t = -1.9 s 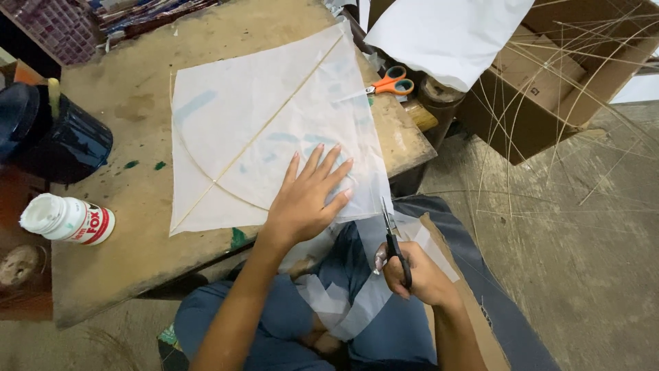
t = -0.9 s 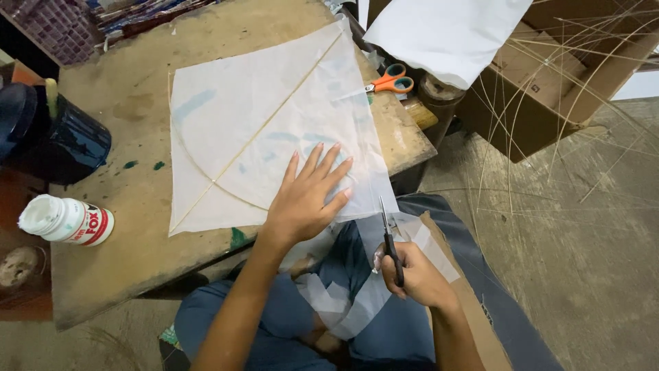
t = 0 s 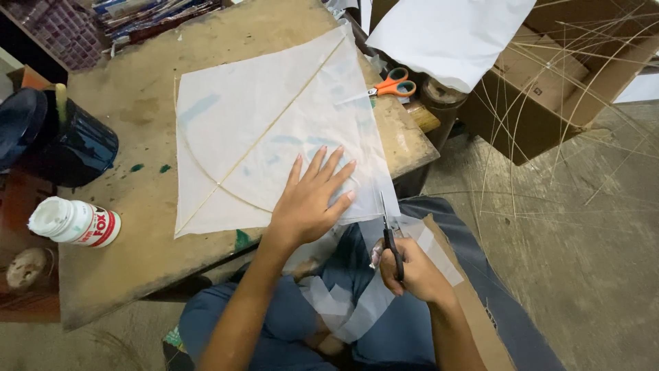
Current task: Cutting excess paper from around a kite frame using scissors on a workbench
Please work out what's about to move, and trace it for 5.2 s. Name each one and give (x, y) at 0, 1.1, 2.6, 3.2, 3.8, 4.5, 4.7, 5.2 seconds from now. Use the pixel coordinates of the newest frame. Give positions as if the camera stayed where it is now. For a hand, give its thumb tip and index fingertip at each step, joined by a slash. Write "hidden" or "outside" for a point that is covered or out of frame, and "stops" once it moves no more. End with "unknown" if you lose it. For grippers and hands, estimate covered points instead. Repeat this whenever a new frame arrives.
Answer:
white paper kite with bamboo frame: (280, 142) (280, 142) (275, 153) stops
left hand: (352, 194)/(354, 162) (353, 193)/(354, 164) (348, 207)/(350, 177) (347, 204)/(346, 168) stops
right hand: (381, 249)/(380, 275) (370, 243)/(374, 264) (387, 261)/(373, 279) (393, 260)/(376, 282) (373, 255)/(371, 275) (375, 249)/(372, 273) (371, 246)/(370, 270) (367, 249)/(367, 267)

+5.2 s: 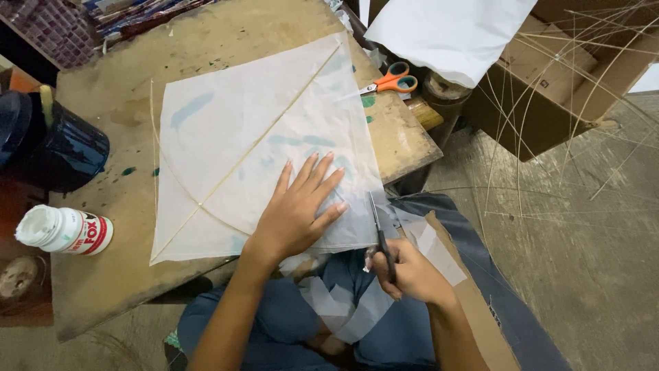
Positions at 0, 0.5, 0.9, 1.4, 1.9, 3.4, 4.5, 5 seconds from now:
left hand: (344, 207)/(343, 170) (340, 217)/(341, 178) (342, 225)/(345, 187) (334, 225)/(349, 192) (337, 225)/(347, 192) (345, 252)/(348, 196) (346, 249)/(347, 196) (332, 222)/(340, 189)
right hand: (367, 253)/(367, 272) (384, 270)/(380, 288) (381, 275)/(377, 290) (374, 257)/(375, 283) (374, 271)/(372, 284) (378, 262)/(373, 285) (358, 254)/(365, 275) (360, 247)/(359, 269)

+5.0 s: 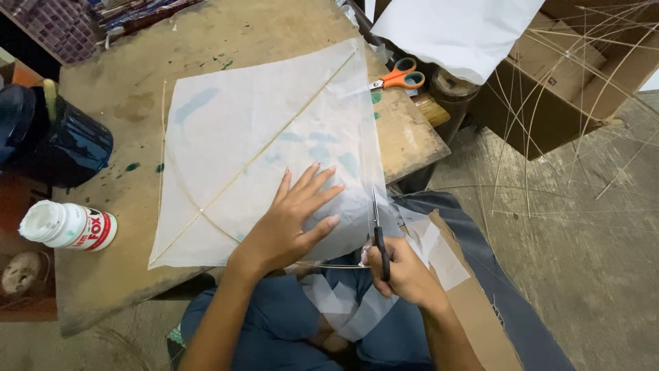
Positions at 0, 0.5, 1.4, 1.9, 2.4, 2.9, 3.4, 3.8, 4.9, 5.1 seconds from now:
white paper kite with bamboo frame: (270, 163) (269, 162) (268, 162) (270, 168) (269, 168) (272, 171) (269, 174) (269, 178) (267, 187) (269, 187)
left hand: (338, 220)/(346, 187) (327, 203)/(331, 175) (332, 211)/(339, 179) (332, 221)/(342, 189) (329, 215)/(338, 188) (338, 215)/(344, 181) (337, 218)/(344, 184) (337, 219)/(343, 186) (341, 217)/(347, 183) (342, 221)/(349, 186)
right hand: (365, 246)/(364, 268) (360, 249)/(370, 272) (358, 246)/(375, 272) (367, 247)/(366, 269) (362, 247)/(366, 268) (369, 249)/(361, 268) (360, 243)/(362, 266) (362, 250)/(361, 267) (366, 243)/(365, 265) (363, 247)/(382, 273)

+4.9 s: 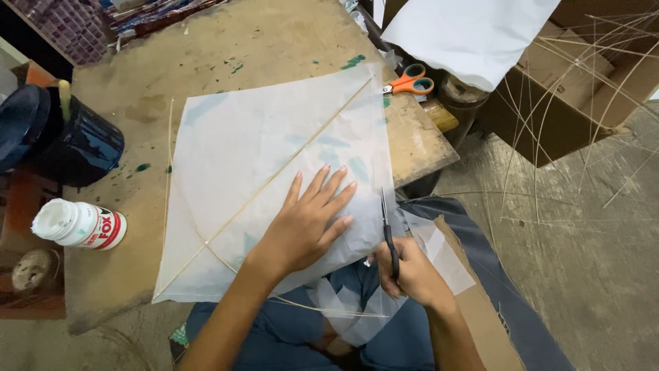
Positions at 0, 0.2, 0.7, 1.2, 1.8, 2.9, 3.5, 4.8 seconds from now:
black-handled scissors: (388, 234) (387, 234) (386, 234) (385, 236) (402, 248) (392, 251) stops
white paper kite with bamboo frame: (277, 189) (278, 189) (278, 189) (278, 189) (277, 191) (275, 201) (277, 201) (276, 207)
left hand: (350, 220)/(356, 187) (351, 224)/(358, 189) (351, 224)/(358, 189) (351, 224)/(357, 188) (355, 242)/(355, 190) (353, 235)/(357, 194) stops
right hand: (374, 247)/(372, 269) (371, 251)/(390, 277) (369, 242)/(382, 274) (364, 246)/(386, 278) (391, 259)/(384, 279) (391, 263)/(374, 283) (378, 256)/(373, 278) (385, 270)/(374, 284)

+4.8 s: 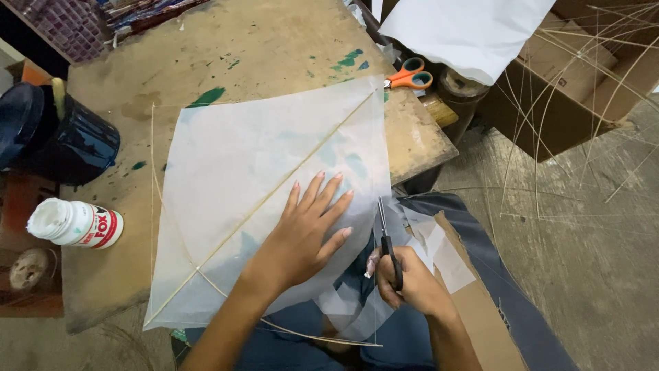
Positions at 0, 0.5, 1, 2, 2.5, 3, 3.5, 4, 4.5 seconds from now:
left hand: (349, 233)/(352, 196) (348, 223)/(352, 186) (351, 228)/(355, 187) (352, 233)/(357, 193) (351, 235)/(356, 197) (345, 218)/(350, 185) (347, 225)/(350, 188) (348, 230)/(353, 193) (348, 234)/(352, 196)
right hand: (382, 267)/(372, 282) (374, 254)/(370, 273) (376, 257)/(368, 270) (371, 256)/(370, 275) (377, 258)/(368, 271) (370, 245)/(370, 265) (373, 245)/(394, 284) (369, 254)/(387, 284) (376, 258)/(371, 275)

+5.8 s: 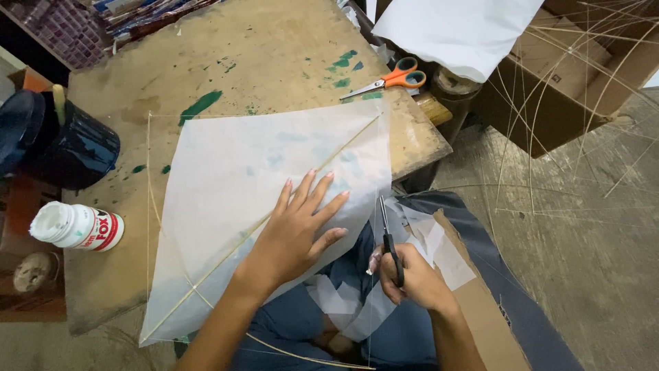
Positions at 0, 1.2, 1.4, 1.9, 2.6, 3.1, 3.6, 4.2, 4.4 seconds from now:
black-handled scissors: (388, 241) (385, 239) (381, 251) (380, 244) (382, 238) (381, 229) stops
left hand: (345, 232)/(348, 195) (340, 235)/(343, 197) (340, 237)/(343, 197) (339, 235)/(343, 197) (332, 229)/(338, 196) (338, 231)/(342, 197) stops
right hand: (380, 254)/(371, 274) (378, 254)/(366, 267) (378, 266)/(365, 276) (386, 260)/(360, 262) (391, 253)/(362, 254) (364, 243)/(363, 259) stops

